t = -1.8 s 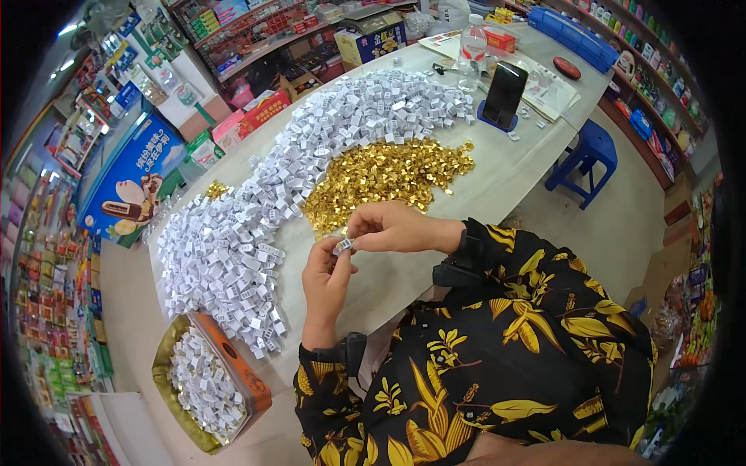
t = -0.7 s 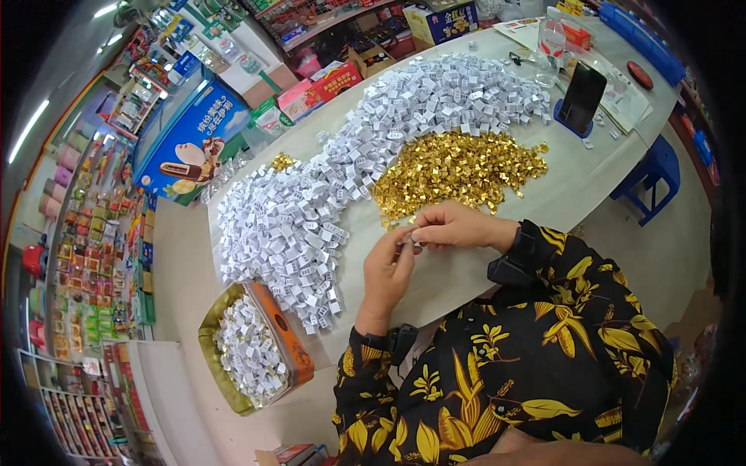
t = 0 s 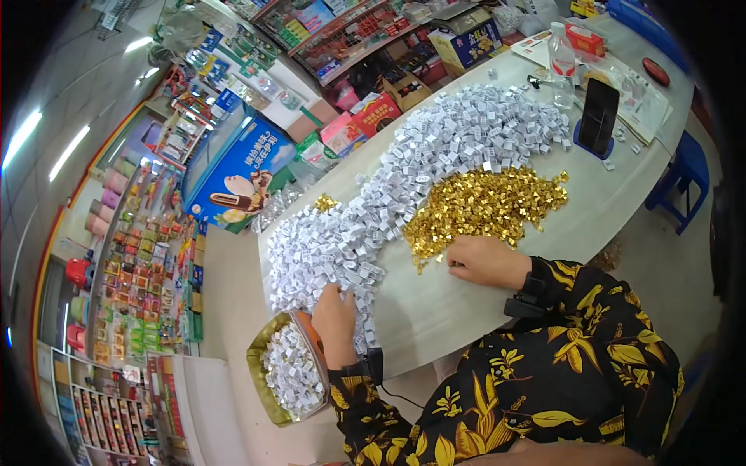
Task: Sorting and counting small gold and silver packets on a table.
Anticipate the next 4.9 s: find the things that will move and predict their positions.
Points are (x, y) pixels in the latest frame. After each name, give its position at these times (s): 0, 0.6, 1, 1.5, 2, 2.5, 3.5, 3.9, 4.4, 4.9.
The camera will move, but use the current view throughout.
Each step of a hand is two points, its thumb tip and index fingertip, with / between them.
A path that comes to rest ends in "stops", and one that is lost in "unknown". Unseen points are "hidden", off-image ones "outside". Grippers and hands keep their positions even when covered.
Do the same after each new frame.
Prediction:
small white plastic piece: hidden (428, 262) (421, 263) (424, 263) (436, 268) (435, 267) (422, 264) (427, 267) (428, 269) (413, 262)
left hand: (348, 292)/(337, 291) (429, 267)/(423, 263) (420, 263)/(421, 260) (421, 266)/(422, 262) (438, 271)/(436, 263) (438, 275)/(436, 260) (425, 266)/(418, 255) (432, 270)/(428, 256) (433, 273)/(432, 258) (418, 265)/(416, 253)
right hand: (456, 271)/(455, 262) (455, 265)/(451, 255) (447, 273)/(443, 261) (444, 257)/(443, 254) (447, 262)/(442, 260) (443, 267)/(447, 267) (439, 262)/(436, 257) (437, 261)/(438, 265) (434, 264)/(439, 266) (424, 254)/(428, 265)

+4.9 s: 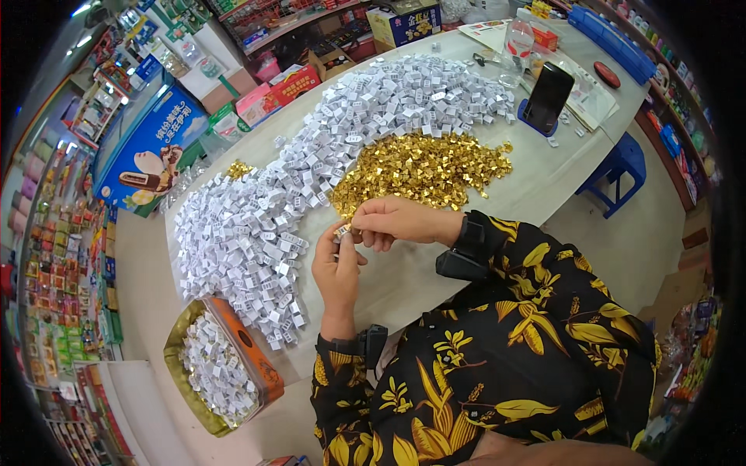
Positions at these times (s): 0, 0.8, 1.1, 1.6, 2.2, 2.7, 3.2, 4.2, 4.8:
small white plastic piece: hidden hidden hidden hidden hidden hidden (298, 242) (362, 236) (365, 241)
left hand: (349, 236)/(345, 222) (307, 236)/(317, 227) (276, 235)/(278, 230) (290, 228)/(314, 223) (349, 249)/(336, 229) (350, 244)/(340, 238) (298, 247)/(293, 235) (369, 242)/(364, 228) (366, 246)/(363, 230)
right hand: (357, 223)/(361, 235) (357, 241)/(356, 233) (372, 243)/(371, 236) (385, 235)/(376, 230) (387, 235)/(378, 229) (386, 235)/(377, 231) (383, 236)/(376, 230) (377, 228)/(373, 228) (372, 233)/(378, 237)

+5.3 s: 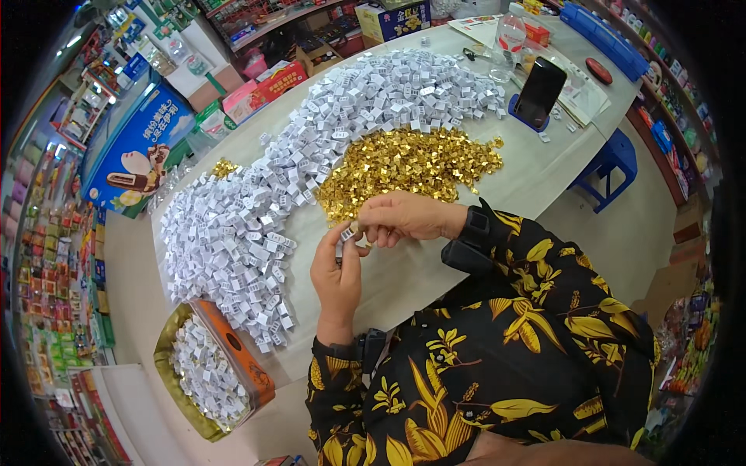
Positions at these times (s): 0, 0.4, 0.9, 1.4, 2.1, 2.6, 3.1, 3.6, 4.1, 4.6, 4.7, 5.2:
small white plastic piece: (347, 234) (341, 233) (354, 236) (313, 239) (355, 237) (357, 238) (277, 265) hidden hidden hidden hidden hidden
small gold metal clip: hidden (366, 247) (366, 247) (354, 236) (358, 233) hidden hidden hidden hidden hidden hidden hidden
left hand: (351, 241)/(346, 223) (344, 241)/(340, 222) (353, 242)/(351, 224) (325, 236)/(318, 224) (360, 243)/(353, 226) (361, 248)/(357, 228) (258, 251)/(270, 242) (284, 251)/(279, 242) (338, 242)/(328, 233) (347, 241)/(341, 224) (351, 242)/(347, 225) (344, 238)/(340, 225)
right hand: (359, 220)/(366, 233) (369, 242)/(364, 233) (363, 230)/(365, 233) (374, 246)/(372, 239) (368, 232)/(362, 229) (366, 236)/(371, 237) (362, 243)/(357, 230) (363, 238)/(363, 233) (351, 234)/(348, 232) (354, 228)/(356, 232) stops

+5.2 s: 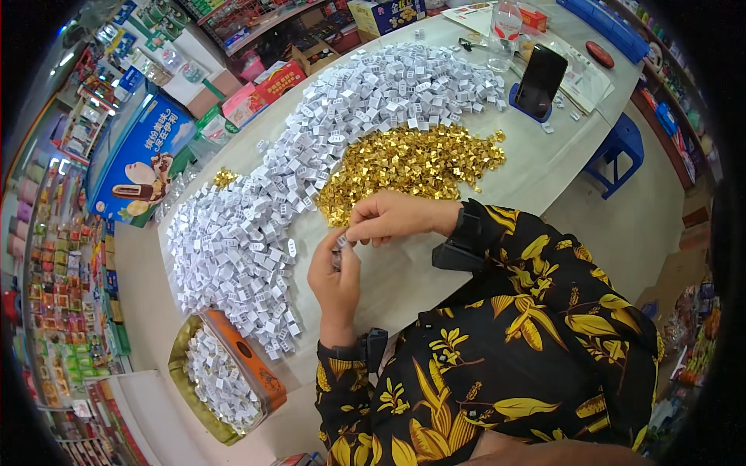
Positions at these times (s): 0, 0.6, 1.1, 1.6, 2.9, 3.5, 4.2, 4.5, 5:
small white plastic piece: (343, 241) (319, 246) (327, 238) (342, 238) (355, 244) (312, 262) hidden hidden hidden
small white plastic piece: (291, 247) (291, 247) (291, 247) (291, 247) (291, 247) (291, 247) (291, 247) (306, 249) (322, 246)
left hand: (346, 244)/(342, 231) (332, 240)/(322, 232) (336, 242)/(324, 227) (347, 243)/(341, 229) (357, 247)/(355, 231) (317, 264)/(314, 250) (305, 266)/(288, 255) (308, 255)/(293, 247) (347, 243)/(350, 227)
right hand: (351, 234)/(358, 237) (368, 231)/(364, 224) (369, 229)/(363, 220) (371, 212)/(370, 205) (365, 236)/(369, 236) (386, 217)/(384, 209) (392, 217)/(389, 213) (388, 219)/(387, 214) (362, 231)/(356, 233)

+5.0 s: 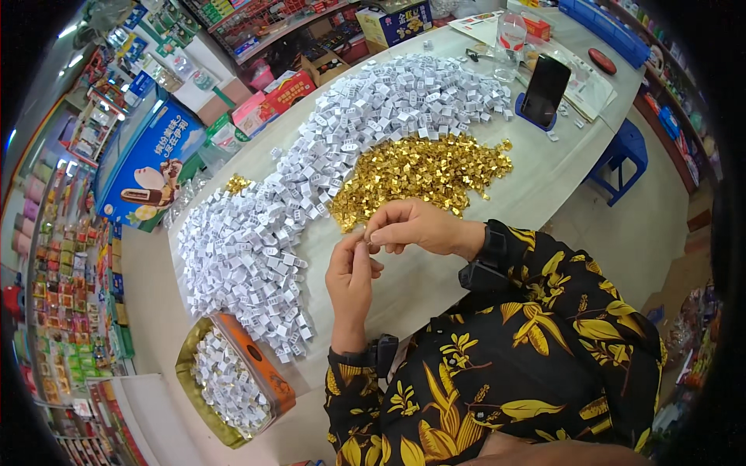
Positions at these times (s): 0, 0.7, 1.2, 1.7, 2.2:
small white plastic piece: (337, 251) (368, 246) (375, 247) (378, 246) (345, 252)
left hand: (361, 248)/(364, 233) (372, 251)/(366, 233) (375, 257)/(372, 239) (376, 254)/(373, 236) (360, 249)/(351, 238)
right hand: (377, 236)/(371, 237) (384, 235)/(384, 241) (385, 246)/(388, 248) (383, 242)/(387, 245) (402, 215)/(403, 211)

